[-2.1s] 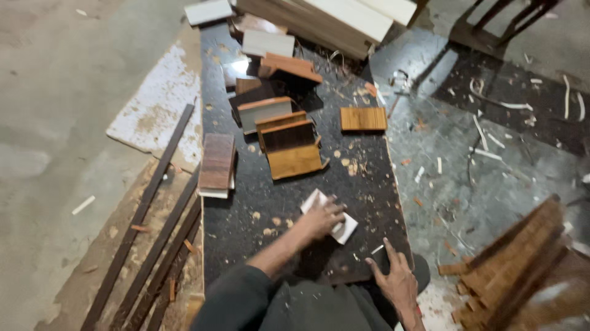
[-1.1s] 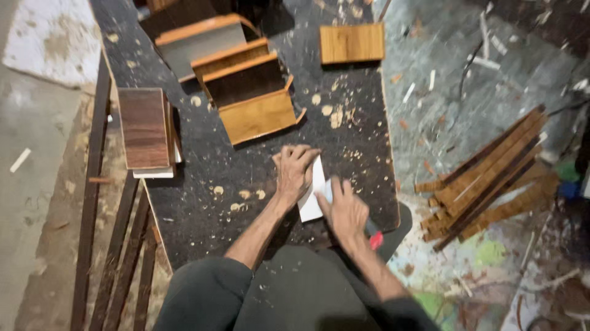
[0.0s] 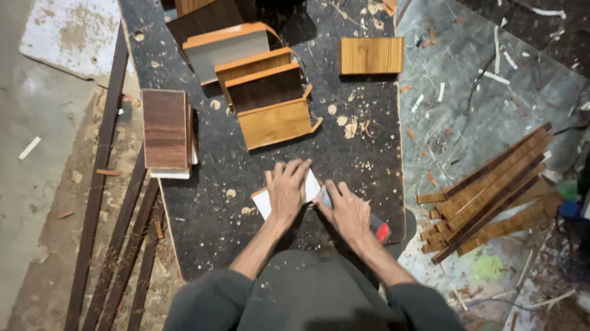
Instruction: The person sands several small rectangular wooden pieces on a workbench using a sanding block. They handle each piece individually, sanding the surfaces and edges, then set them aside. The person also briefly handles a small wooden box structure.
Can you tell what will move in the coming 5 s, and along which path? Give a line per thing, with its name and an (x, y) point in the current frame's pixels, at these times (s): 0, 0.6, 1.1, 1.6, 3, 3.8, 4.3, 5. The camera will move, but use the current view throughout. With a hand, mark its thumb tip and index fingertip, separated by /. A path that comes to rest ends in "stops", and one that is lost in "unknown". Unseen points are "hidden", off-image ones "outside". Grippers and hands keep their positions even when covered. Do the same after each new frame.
white laminated wooden piece: (286, 195) (279, 189) (290, 197) (303, 194) (282, 197) (287, 201) stops
metal scraper blade with red end: (354, 215) (351, 180) (350, 220) (354, 230) (343, 205) (342, 225) (348, 211) (345, 184)
left hand: (306, 176)/(309, 163) (306, 189)/(306, 176) (289, 172)/(283, 162) (308, 168)/(312, 159) (306, 187)/(300, 162) (321, 190)/(295, 162) (310, 196)/(296, 173) (301, 184)/(299, 167)
right hand: (314, 199)/(327, 180) (311, 188)/(310, 164) (311, 214)/(320, 193) (317, 208)/(332, 189) (307, 197)/(316, 178) (317, 202)/(327, 186) (315, 201)/(321, 179) (307, 191)/(307, 166)

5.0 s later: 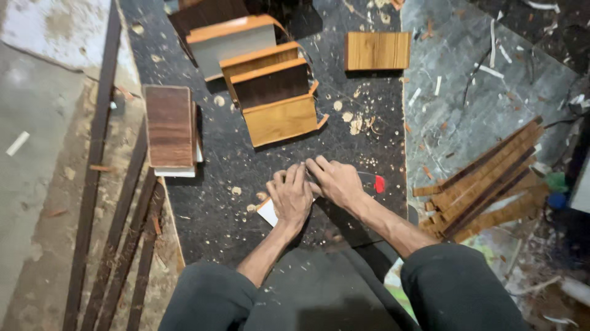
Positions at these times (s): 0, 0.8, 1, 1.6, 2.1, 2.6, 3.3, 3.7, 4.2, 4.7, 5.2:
white laminated wooden piece: (288, 200) (277, 201) (274, 203) (330, 197) (328, 199) (333, 202) (295, 185) (292, 185) (295, 193) (298, 178) (299, 183)
metal scraper blade with red end: (348, 180) (330, 187) (394, 181) (376, 242) (361, 231) (377, 176) (361, 193) (360, 192) (355, 213) (351, 183) (339, 167)
left hand: (305, 180)/(303, 163) (292, 191)/(284, 184) (346, 274)/(375, 256) (346, 177)/(354, 159) (331, 174)/(342, 164) (326, 179)/(326, 162) (320, 180)/(323, 166) (321, 187)/(322, 176) (288, 164)/(284, 155) (297, 147)/(296, 137) (293, 157)/(302, 146)
right hand: (310, 187)/(311, 162) (294, 188)/(301, 169) (385, 174)/(391, 167) (347, 224)/(373, 197) (329, 203)/(349, 187) (335, 184)/(342, 159) (320, 187)/(331, 167) (322, 190)/(329, 167) (314, 204)/(328, 183) (308, 181)/(321, 162) (296, 161)/(307, 143)

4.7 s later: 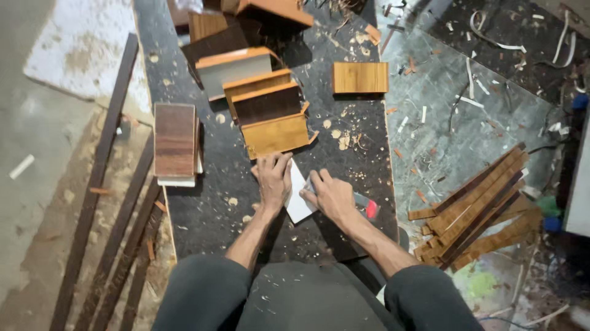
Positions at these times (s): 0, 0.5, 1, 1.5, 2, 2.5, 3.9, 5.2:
white laminated wooden piece: (292, 190) (293, 196) (280, 208) (275, 206) (271, 207) (271, 208) (273, 205) (280, 214)
metal scraper blade with red end: (342, 198) (331, 182) (331, 169) (337, 221) (328, 194) (328, 191) (312, 201) (334, 211)
left hand: (292, 163)/(291, 154) (288, 173)/(296, 162) (298, 191)/(295, 176) (301, 196)/(286, 173) (292, 192)/(286, 174) (287, 186)/(287, 174) (265, 187)/(267, 173) (265, 229)/(233, 187)
right hand: (302, 196)/(314, 178) (291, 177)/(301, 160) (300, 193)/(295, 170) (306, 205)/(313, 190) (293, 194)/(291, 179) (291, 201)/(294, 178) (270, 199)/(280, 179) (322, 210)/(321, 197)

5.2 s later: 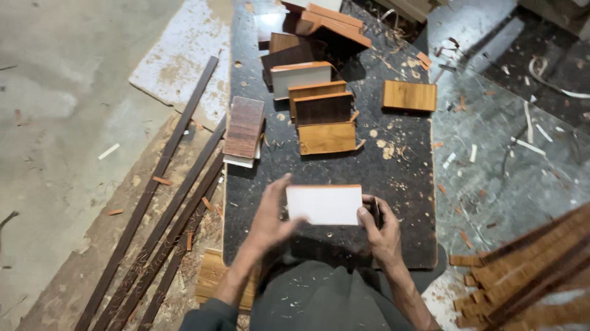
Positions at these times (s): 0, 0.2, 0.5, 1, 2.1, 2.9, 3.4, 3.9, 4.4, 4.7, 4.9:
white laminated wooden piece: (324, 204) (323, 220) (251, 156) (240, 114) (238, 135) stops
golden wood-grain piece: (409, 96) (409, 96) (409, 96) (409, 96) (420, 93) (371, 230) (370, 220) (372, 223) (372, 222) (356, 224) (359, 220)
metal scraper blade with red end: (374, 213) (358, 219) (392, 229) (375, 239) (403, 244) (442, 264) (402, 283) (397, 281) (407, 242) (409, 228) (412, 205)
left hand: (308, 219)/(286, 175) (325, 245)/(316, 196) (269, 173)/(234, 144) (248, 135)/(222, 97) (426, 115)/(436, 62) (368, 224)/(389, 227) (380, 196)/(386, 190) (378, 201)/(385, 193) (378, 201)/(386, 193) (373, 207)/(381, 195) (377, 208)/(386, 186)
right hand: (362, 210)/(363, 199) (350, 213)/(348, 204) (379, 221)/(379, 213) (364, 230)/(364, 223) (387, 218)/(416, 203) (428, 246)/(452, 234) (371, 250)/(389, 241) (372, 248)/(391, 242) (379, 217)/(394, 208) (373, 213)/(384, 196) (367, 213)/(377, 198)

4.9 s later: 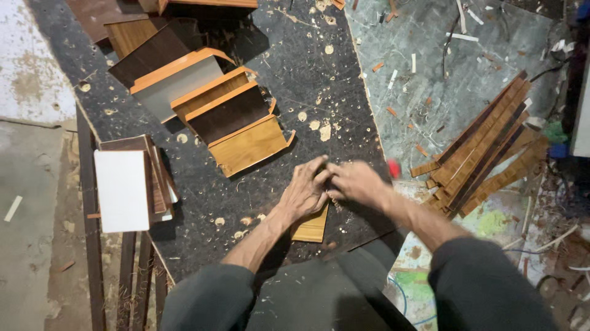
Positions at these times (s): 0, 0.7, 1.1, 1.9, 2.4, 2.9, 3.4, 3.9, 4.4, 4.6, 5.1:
golden wood-grain piece: (313, 211) (280, 197) (277, 200) (302, 203) (287, 220) (291, 226) (286, 219) (287, 210) (288, 215) (285, 211) (283, 211)
metal scraper blade with red end: (362, 172) (343, 198) (348, 196) (350, 224) (337, 221) (347, 197) (353, 216) (343, 220) (349, 184) (346, 199) (339, 175)
left hand: (328, 188)/(329, 167) (303, 178)/(307, 164) (301, 199)/(306, 188) (303, 177)/(306, 166) (299, 200)/(307, 184) (306, 205)/(300, 200) (323, 212)/(300, 189) (307, 200)/(286, 179) (308, 199)/(290, 180) (304, 195)/(290, 177) (297, 190)/(291, 176)
right hand: (320, 195)/(325, 175) (305, 186)/(315, 168) (310, 199)/(314, 176) (310, 210)/(323, 192) (301, 212)/(310, 192) (308, 209)/(304, 182) (318, 211)/(321, 191) (314, 202)/(324, 186) (310, 200)/(306, 179) (307, 198)/(310, 178) (302, 198)/(301, 177)

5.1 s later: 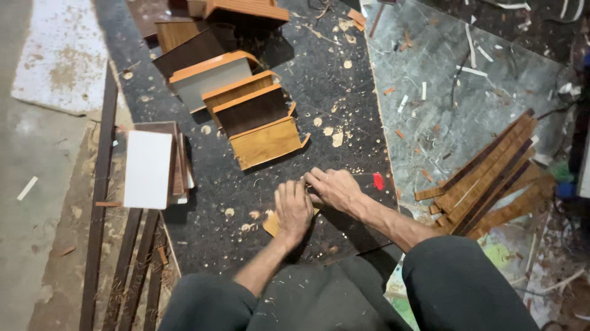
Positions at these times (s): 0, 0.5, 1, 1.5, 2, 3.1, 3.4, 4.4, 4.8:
golden wood-grain piece: (289, 213) (275, 217) (277, 211) (312, 198) (319, 212) (320, 214) (299, 215) (289, 209) (304, 200)
metal scraper blade with red end: (347, 183) (336, 194) (438, 203) (376, 241) (372, 248) (357, 176) (357, 217) (350, 191) (346, 218)
left hand: (305, 193)/(302, 179) (305, 218)/(299, 208) (304, 226)/(319, 204) (311, 219)/(326, 175) (333, 189)/(338, 171) (324, 186)/(320, 170) (310, 187)/(307, 184) (294, 197)/(289, 185) (302, 177)/(308, 164)
right hand: (310, 201)/(310, 181) (304, 211)/(298, 202) (418, 192)/(436, 184) (356, 232)/(372, 212) (342, 233)/(363, 209) (325, 192)/(322, 171) (321, 212)/(329, 192) (316, 205)/(317, 184) (310, 201)/(324, 184)

